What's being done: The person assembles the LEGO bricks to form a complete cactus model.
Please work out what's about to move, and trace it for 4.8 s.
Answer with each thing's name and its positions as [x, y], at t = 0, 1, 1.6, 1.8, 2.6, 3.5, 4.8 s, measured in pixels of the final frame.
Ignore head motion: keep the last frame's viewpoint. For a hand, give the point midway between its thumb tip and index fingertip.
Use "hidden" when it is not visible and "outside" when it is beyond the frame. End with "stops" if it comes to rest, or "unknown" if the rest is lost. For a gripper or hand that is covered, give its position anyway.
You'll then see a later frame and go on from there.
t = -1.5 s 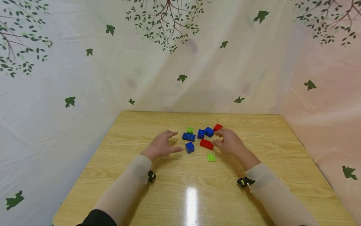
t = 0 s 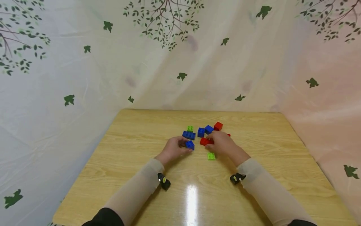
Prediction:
small blue square brick: [190, 145] [192, 152] [194, 154] [195, 155] [195, 157] stops
long red brick: [206, 142] [207, 144] [203, 147] [201, 148] [198, 151] stops
left hand: [191, 146] [193, 152] [196, 154] stops
right hand: [206, 143] [206, 144] [201, 148] [201, 148] [197, 151] stops

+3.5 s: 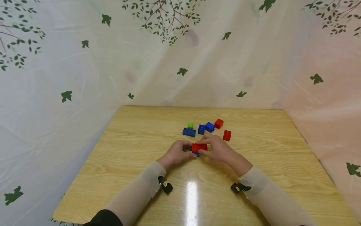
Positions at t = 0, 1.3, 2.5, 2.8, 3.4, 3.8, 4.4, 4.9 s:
small blue square brick: [201, 129] [201, 129] hidden hidden hidden hidden [200, 115] [200, 117]
right hand: [197, 149] [197, 149] [195, 133] [196, 129] [194, 125] [192, 124] [192, 125] [196, 124]

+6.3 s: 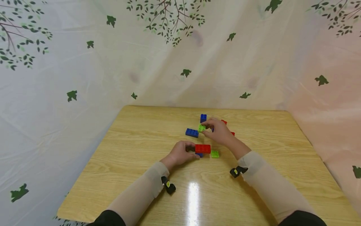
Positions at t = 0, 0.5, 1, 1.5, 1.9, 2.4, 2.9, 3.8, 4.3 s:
lime green square brick: [202, 128] [201, 134] [199, 139] [199, 143] [199, 144] stops
right hand: [201, 129] [201, 134] [200, 139] [200, 143] [200, 145] [199, 145] [199, 145] [199, 148] [200, 151]

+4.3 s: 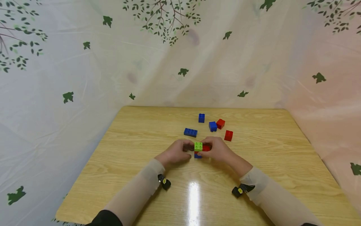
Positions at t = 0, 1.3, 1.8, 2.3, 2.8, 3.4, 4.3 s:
left hand: [195, 152] [191, 132] [195, 132] stops

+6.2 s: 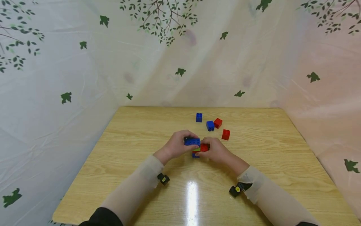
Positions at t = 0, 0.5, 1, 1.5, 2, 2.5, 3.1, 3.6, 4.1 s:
left hand: [199, 143] [200, 145] [200, 145] [199, 144] [199, 139] [192, 126] [192, 119] [195, 117] [198, 116]

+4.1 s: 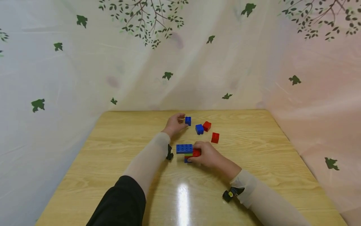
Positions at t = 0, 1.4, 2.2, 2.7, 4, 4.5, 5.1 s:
small blue square brick: [188, 121] [179, 125] [173, 130] [170, 133] [173, 144] stops
left hand: [187, 120] [180, 123] [176, 129] [173, 132] [176, 144] [177, 145] [177, 146]

